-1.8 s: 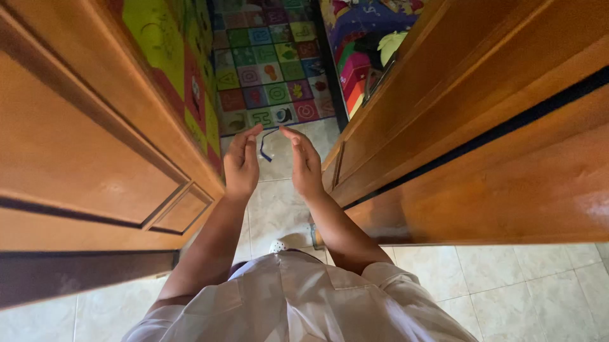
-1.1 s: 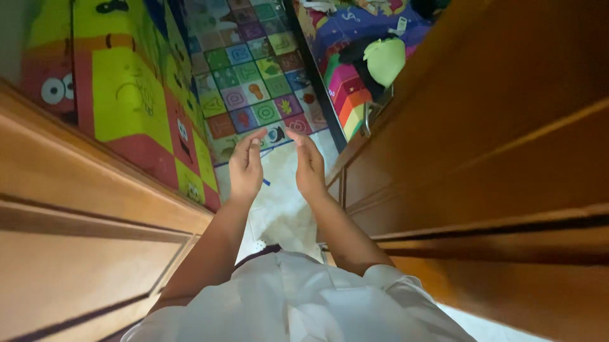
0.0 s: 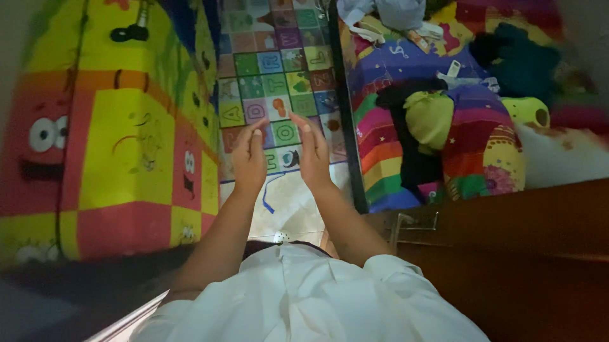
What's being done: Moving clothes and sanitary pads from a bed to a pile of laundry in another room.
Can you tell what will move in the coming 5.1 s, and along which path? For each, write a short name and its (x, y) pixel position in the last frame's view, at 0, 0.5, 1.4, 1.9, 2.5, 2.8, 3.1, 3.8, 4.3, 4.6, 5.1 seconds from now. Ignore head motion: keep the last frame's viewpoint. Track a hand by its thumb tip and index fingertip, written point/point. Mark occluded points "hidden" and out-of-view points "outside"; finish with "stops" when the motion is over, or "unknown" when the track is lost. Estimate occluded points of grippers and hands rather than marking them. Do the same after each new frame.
light blue striped shirt: (385, 13) (385, 13) (385, 13) (385, 13) (385, 13) (385, 13) (385, 13) (385, 13) (377, 7) outside outside
left hand: (257, 133)/(265, 122) (309, 61)/(317, 57) outside outside outside outside outside outside outside outside outside
right hand: (307, 126)/(291, 117) (350, 69)/(339, 61) outside outside outside outside outside outside (415, 11)/(421, 10) outside outside

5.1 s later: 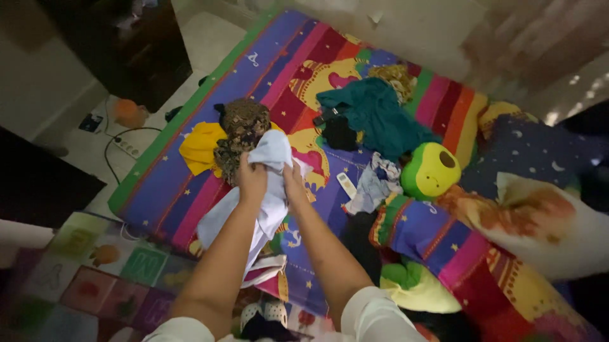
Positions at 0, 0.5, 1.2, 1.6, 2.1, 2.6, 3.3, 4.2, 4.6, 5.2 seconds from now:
light blue striped shirt: (266, 181) (296, 175) (326, 217) (380, 258) outside outside outside outside outside outside
left hand: (259, 157)/(257, 154) (282, 167)/(269, 151) (332, 219)/(315, 196) (405, 278)/(389, 244) outside outside outside outside outside outside
right hand: (285, 164)/(288, 157) (316, 173)/(315, 161) (351, 228)/(359, 215) (419, 290)/(427, 278) outside outside outside outside outside outside

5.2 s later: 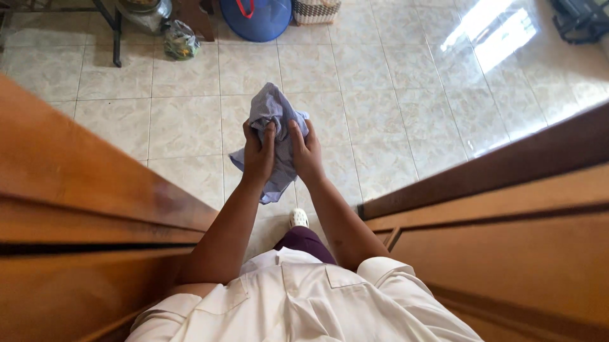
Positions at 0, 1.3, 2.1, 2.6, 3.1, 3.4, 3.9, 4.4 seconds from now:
light blue striped shirt: (276, 138) outside outside outside outside outside outside outside
left hand: (270, 125)/(259, 117) outside outside outside outside outside outside outside
right hand: (293, 123)/(289, 120) outside outside outside outside outside outside outside

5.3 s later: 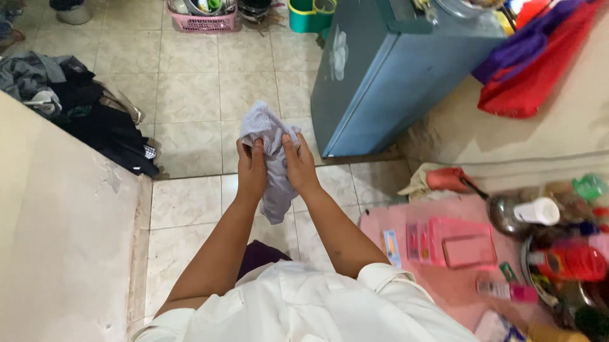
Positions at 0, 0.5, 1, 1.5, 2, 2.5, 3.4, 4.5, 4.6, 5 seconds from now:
light blue striped shirt: (272, 155) (255, 71) (261, 14) outside outside outside outside outside outside outside
left hand: (257, 142)/(255, 134) (247, 44)/(244, 42) outside outside outside outside outside outside outside outside
right hand: (286, 138)/(284, 135) (269, 42)/(265, 48) outside outside outside outside outside outside outside outside

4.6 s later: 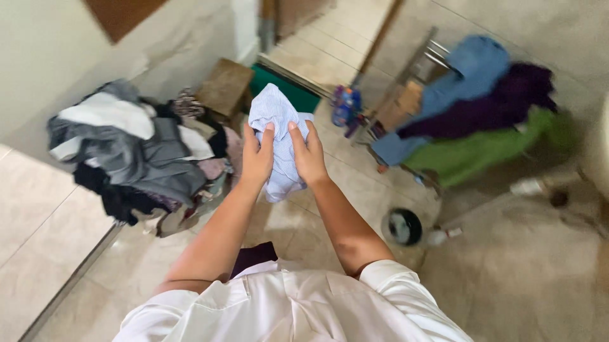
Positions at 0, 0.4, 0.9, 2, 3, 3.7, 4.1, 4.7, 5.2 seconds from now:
light blue striped shirt: (280, 140) (179, 99) (61, 89) (121, 142) (121, 134) (128, 135) stops
left hand: (270, 127)/(264, 124) (160, 78)/(154, 81) (13, 62)/outside (114, 143)/(84, 127) (106, 140)/(72, 120) (72, 114)/(54, 104) (67, 111)/(70, 100) (76, 121)/(77, 108) (66, 157)/(62, 144)
right hand: (293, 126)/(305, 120) (179, 66)/(180, 66) (36, 45)/(39, 51) (102, 132)/(75, 112) (101, 128)/(80, 103) (91, 86)/(84, 82) (102, 67)/(85, 74) (119, 77)/(96, 85) (100, 110)/(79, 122)

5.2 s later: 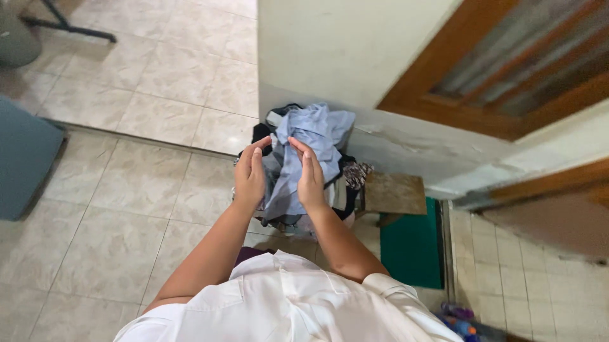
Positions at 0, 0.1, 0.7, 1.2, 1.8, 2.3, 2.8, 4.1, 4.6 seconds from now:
left hand: (257, 149)/(268, 139) (238, 147)/(248, 137) (88, 122)/(103, 109) outside/(17, 83) outside outside outside outside outside
right hand: (309, 152)/(292, 140) (291, 146)/(273, 136) (150, 109)/(133, 105) (58, 78)/(44, 73) outside outside outside outside outside

